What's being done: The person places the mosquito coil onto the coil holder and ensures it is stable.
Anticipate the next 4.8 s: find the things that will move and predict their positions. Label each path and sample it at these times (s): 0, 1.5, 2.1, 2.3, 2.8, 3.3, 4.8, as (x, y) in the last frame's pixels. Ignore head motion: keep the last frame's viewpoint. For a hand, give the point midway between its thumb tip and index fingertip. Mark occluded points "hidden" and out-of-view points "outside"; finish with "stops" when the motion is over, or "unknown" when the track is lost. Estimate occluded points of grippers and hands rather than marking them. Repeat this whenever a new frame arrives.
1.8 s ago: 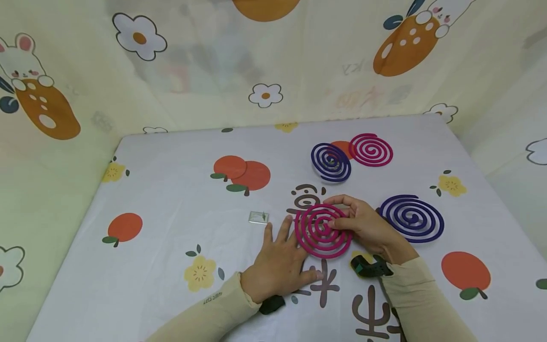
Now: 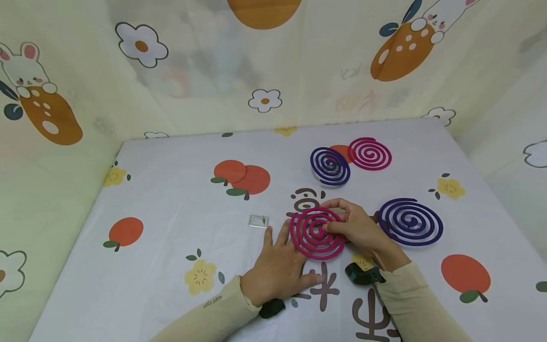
pink spiral mosquito coil: (318, 234) (320, 230) (309, 211) (302, 202) (293, 192) (285, 183) (276, 175)
left hand: (328, 253) (318, 231) (308, 214) (302, 206) (293, 196) (285, 187) (269, 186)
right hand: (328, 216) (333, 225) (320, 205) (317, 199) (308, 189) (302, 180) (299, 178)

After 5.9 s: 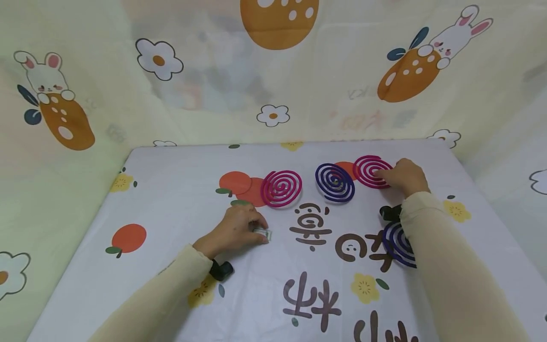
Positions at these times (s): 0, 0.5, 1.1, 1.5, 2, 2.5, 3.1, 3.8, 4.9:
pink spiral mosquito coil: (373, 172) (374, 175) (377, 181) (384, 184) (380, 184) (340, 214) (325, 226) stops
small silver metal coil holder: (263, 234) (270, 240) (278, 246) (281, 248) (292, 253) (293, 253) (292, 253) (293, 250) (299, 250)
left hand: (277, 234) (286, 239) (290, 247) (286, 246) (296, 251) (302, 264) (301, 256) (309, 251) (307, 253)
right hand: (392, 173) (395, 179) (396, 186) (401, 183) (397, 176) (359, 204) (343, 217) stops

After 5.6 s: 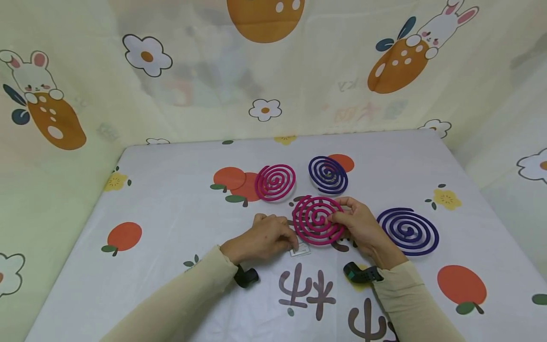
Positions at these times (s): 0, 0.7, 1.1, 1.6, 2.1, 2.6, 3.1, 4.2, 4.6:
pink spiral mosquito coil: (319, 220) (319, 221) (319, 220) (315, 222) (308, 230) (307, 234) (305, 236) stops
left hand: (303, 246) (304, 249) (305, 243) (306, 257) stops
right hand: (337, 210) (337, 210) (337, 210) (331, 209) (322, 215) (319, 217) (316, 218) stops

